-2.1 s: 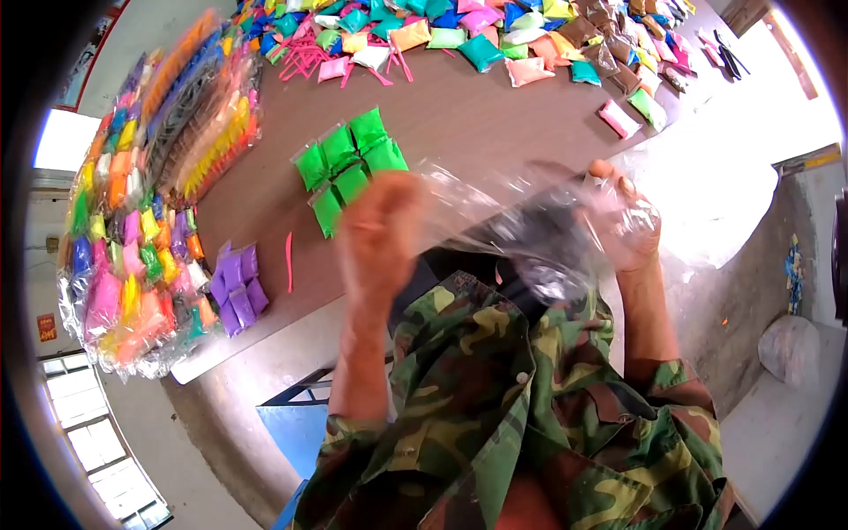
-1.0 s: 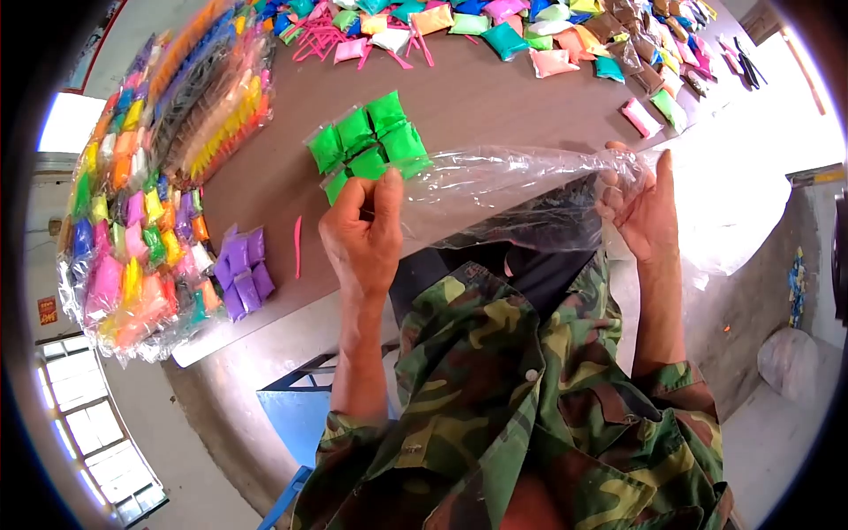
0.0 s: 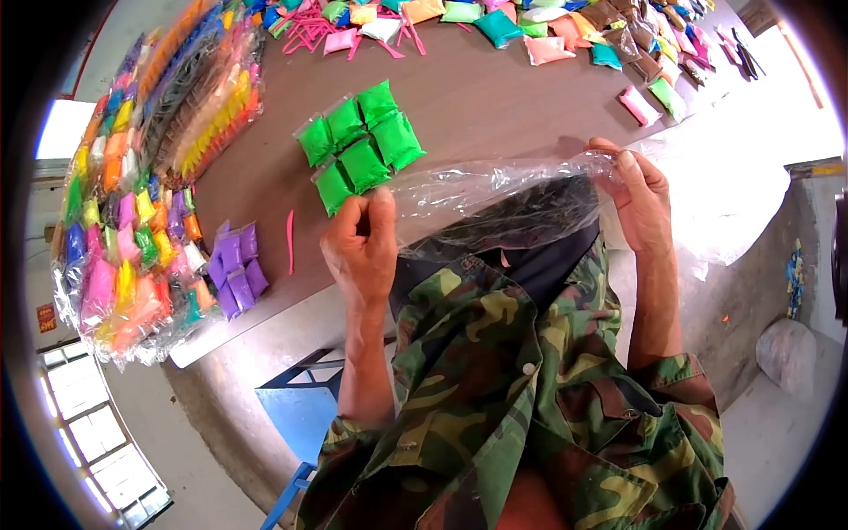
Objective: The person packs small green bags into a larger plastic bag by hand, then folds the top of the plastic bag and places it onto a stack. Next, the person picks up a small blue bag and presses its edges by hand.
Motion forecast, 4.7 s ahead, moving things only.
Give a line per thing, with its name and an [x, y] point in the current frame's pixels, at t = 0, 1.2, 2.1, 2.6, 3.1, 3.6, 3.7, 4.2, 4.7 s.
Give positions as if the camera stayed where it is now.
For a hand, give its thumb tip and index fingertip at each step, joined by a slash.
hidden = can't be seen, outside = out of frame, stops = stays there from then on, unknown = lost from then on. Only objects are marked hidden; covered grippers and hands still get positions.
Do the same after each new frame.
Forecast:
clear plastic bag: [501, 205] [493, 212] [502, 196] [524, 191] [525, 193] [526, 193] [525, 192] [526, 193] [548, 194]
left hand: [384, 192]/[377, 225] [383, 202]/[391, 225] [400, 206]/[386, 225] [458, 207]/[471, 189] [453, 216]/[470, 195] [455, 210]/[473, 186] [455, 212]/[475, 188] [454, 213]/[469, 195] [488, 215]/[481, 188]
right hand: [626, 153]/[600, 143] [604, 158]/[590, 158] [600, 144]/[603, 150] [591, 141]/[598, 152] [586, 141]/[594, 151] [585, 139]/[592, 152] [585, 138]/[592, 150] [584, 138]/[591, 150] [609, 116]/[610, 124]

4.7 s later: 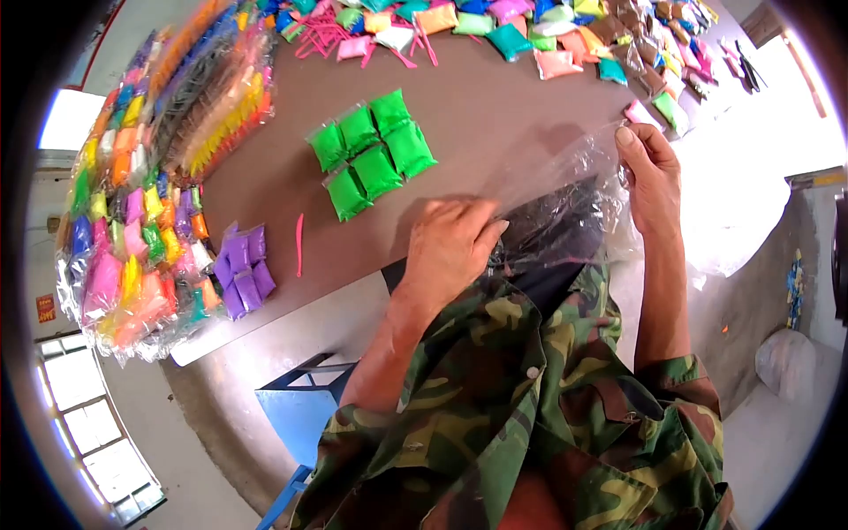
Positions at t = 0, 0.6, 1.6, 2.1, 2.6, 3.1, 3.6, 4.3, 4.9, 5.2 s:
clear plastic bag: [556, 205] [511, 207] [546, 94] [539, 41] [507, 70] [469, 72] [467, 69] [473, 77] [471, 77] [528, 72]
small green bag: [376, 171] [376, 171] [376, 171] [376, 171] [376, 171] [392, 163] [429, 116] [519, 126] [513, 129] [485, 99]
left hand: [498, 225]/[491, 198] [409, 218]/[440, 222] [437, 250]/[428, 226] [368, 232]/[355, 218] [361, 174]/[351, 160] [390, 169]/[383, 147] [418, 120]/[402, 103] [510, 142]/[502, 121] [516, 138]/[507, 118] [483, 119]/[470, 98]
right hand: [618, 130]/[618, 137] [516, 209]/[506, 166] [597, 135]/[598, 149] [557, 126]/[564, 106] [533, 138]/[541, 105] [518, 131]/[531, 98] [516, 136]/[532, 100] [541, 153]/[539, 94] [529, 147]/[526, 94] [579, 134]/[568, 106]

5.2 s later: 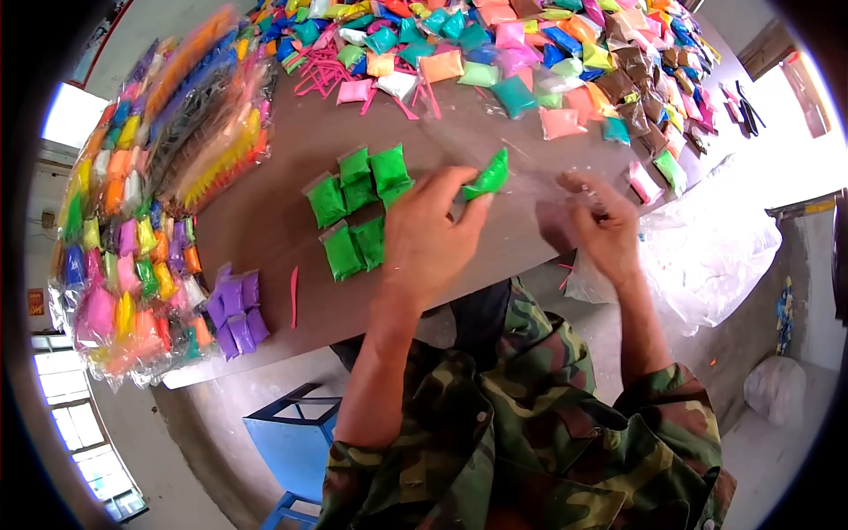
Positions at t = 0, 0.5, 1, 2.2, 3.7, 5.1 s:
clear plastic bag: [530, 139] [654, 181] [582, 190] [504, 153] [508, 158] [515, 152]
small green bag: [488, 176] [558, 220] [583, 323] [506, 198] [555, 221] hidden
small green bag: [404, 211] [404, 211] [404, 211] [404, 211] [404, 211] [535, 204]
left hand: [485, 198]/[473, 174] [539, 232]/[538, 201] [567, 344]/[569, 322] [504, 217]/[494, 201] [543, 237]/[545, 218] [525, 213]/[522, 191]
right hand: [574, 205]/[566, 177] [695, 244]/[688, 245] [658, 151]/[645, 119] [552, 225]/[565, 166] [573, 187]/[563, 173] [571, 192]/[568, 184]

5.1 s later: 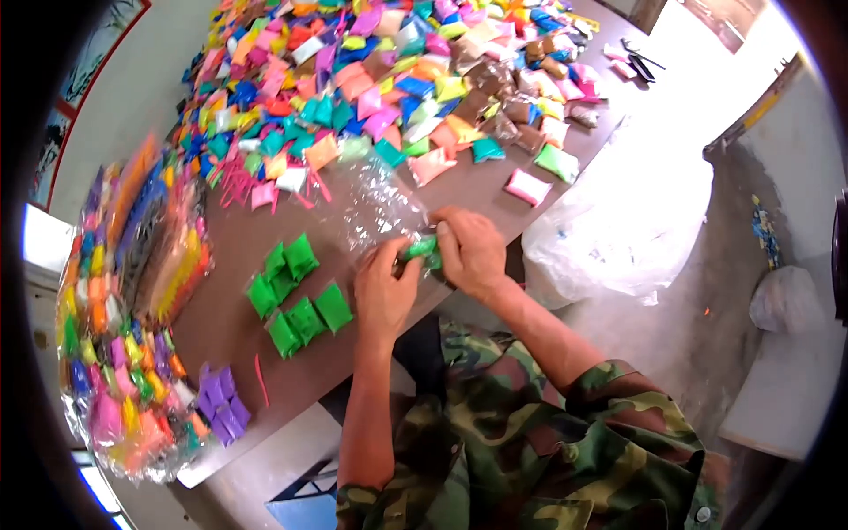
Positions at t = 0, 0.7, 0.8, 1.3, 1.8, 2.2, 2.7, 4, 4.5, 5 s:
clear plastic bag: [382, 212] [378, 207] [378, 207] [387, 232] [385, 222] [380, 218] [386, 209] [382, 222] [381, 217] [367, 232]
small green bag: hidden hidden hidden [431, 262] [430, 261] [429, 261] [426, 261] [431, 266] [429, 267] [424, 285]
small green bag: [420, 248] [426, 252] [428, 250] [424, 252] [424, 251] [423, 249] [422, 250] [423, 256] [421, 257] [414, 275]
small green bag: [334, 306] [334, 306] [334, 306] [332, 302] [384, 246] [414, 231] [419, 232] [417, 239] [414, 243] [406, 261]
small green bag: [301, 257] [301, 257] [301, 257] [301, 257] [301, 257] [301, 257] [301, 257] [393, 228] [416, 228] [408, 247]
left hand: [413, 259]/[403, 241] [424, 258]/[421, 245] [425, 259]/[423, 243] [337, 306]/[317, 286] [375, 252]/[367, 244] [399, 247]/[396, 235] [411, 247]/[410, 233] [385, 236]/[374, 228] [402, 241]/[398, 225] [394, 261]/[388, 246]
right hand: [442, 227]/[439, 221] [438, 227]/[434, 216] [438, 229]/[436, 217] [439, 229]/[434, 217] [438, 228]/[434, 216] [438, 228]/[432, 209] [435, 229]/[428, 208] [437, 236]/[430, 207] [434, 237]/[422, 206] [425, 256]/[406, 229]

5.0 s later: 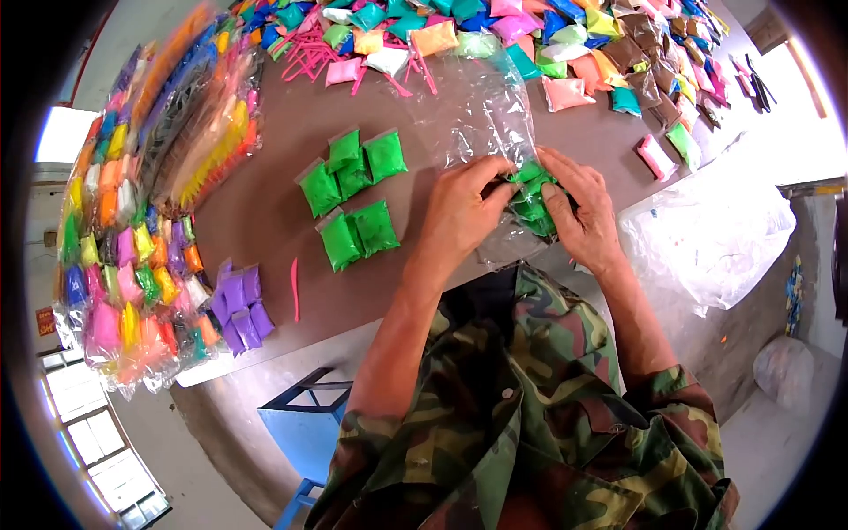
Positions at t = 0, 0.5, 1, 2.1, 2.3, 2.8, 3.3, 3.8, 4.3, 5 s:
clear plastic bag: [488, 143] [500, 152] [490, 166] [499, 162] [496, 155] [490, 170] [492, 170] [495, 167] [501, 160] [501, 158]
small green bag: [339, 240] [339, 240] [343, 245] [516, 158] [523, 160] [509, 161] [512, 160] [512, 162] [519, 160] [520, 159]
small green bag: hidden hidden hidden [346, 242] [346, 242] [346, 245] [349, 262] [383, 205] [508, 140] [517, 140]
left hand: [508, 187]/[505, 167] [489, 192]/[487, 163] [330, 233]/[312, 225] [484, 169]/[491, 154] [496, 171]/[504, 154] [344, 231]/[333, 218] [342, 269]/[328, 258] [369, 223]/[357, 205] [489, 154]/[491, 139] [491, 143]/[504, 126]
right hand: [549, 193]/[537, 155] [549, 187]/[539, 151] [550, 188]/[539, 155] [540, 186]/[543, 139] [541, 188]/[546, 138] [542, 185]/[541, 138] [543, 186]/[542, 137] [539, 186]/[543, 138] [536, 177]/[544, 127] [532, 171]/[540, 125]

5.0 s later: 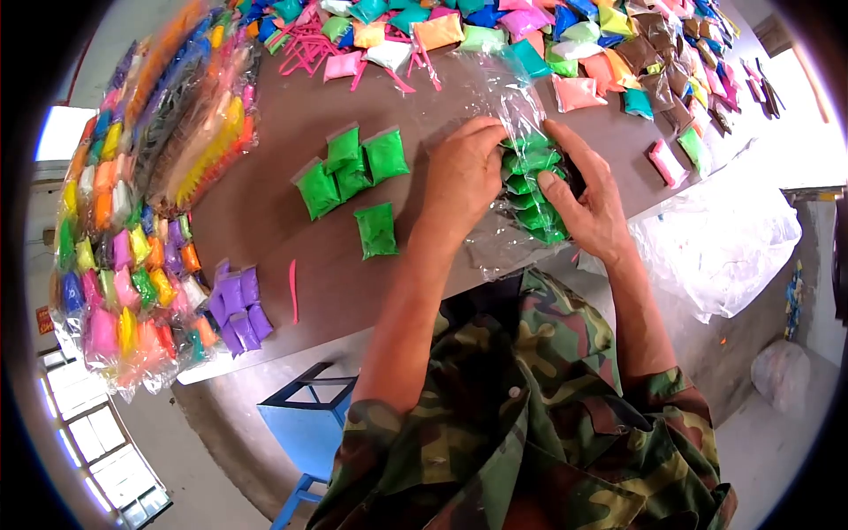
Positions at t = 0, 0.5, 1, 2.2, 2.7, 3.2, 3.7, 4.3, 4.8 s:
clear plastic bag: [509, 162] [498, 169] [494, 169] [510, 155] [505, 179] [498, 180] [495, 181] [507, 177] [514, 171]
small green bag: [547, 231] [546, 231] [547, 232] [547, 230] [554, 263] stops
small green bag: [537, 216] [536, 215] [536, 215] [536, 215] [543, 249] stops
small green bag: [527, 200] [526, 199] [526, 199] [526, 199] [534, 232] stops
small green bag: [523, 183] [523, 182] [522, 182] [523, 181] [529, 214] stops
small green bag: [529, 163] [525, 162] [525, 163] [529, 159] [524, 195] [523, 193] [523, 194] [525, 193] [529, 191]
small green bag: [526, 143] [522, 146] [523, 146] [530, 139] [532, 173] [537, 175] [536, 175] [526, 171] [531, 167]
small green bag: [376, 229] [378, 233] [412, 196] [521, 126] [525, 158] [526, 159] [524, 158] [533, 154] [538, 154]
small green bag: [386, 155] [386, 155] [386, 155] [386, 155] [386, 155] [400, 186] [421, 249] [502, 134] [535, 138]
left hand: [499, 145]/[512, 127] [366, 227]/[350, 215] [409, 205]/[396, 190] [488, 133]/[498, 120] [480, 168]/[479, 147] [414, 222]/[407, 205] [413, 244]/[403, 215] [493, 134]/[483, 123] [507, 140]/[513, 124]
right hand: [541, 177]/[550, 127] [544, 176]/[549, 126] [544, 178]/[550, 128] [533, 178]/[549, 117] [548, 190]/[551, 147] [550, 191]/[554, 149] [550, 190]/[554, 148] [549, 168]/[559, 119] [549, 170]/[562, 122]

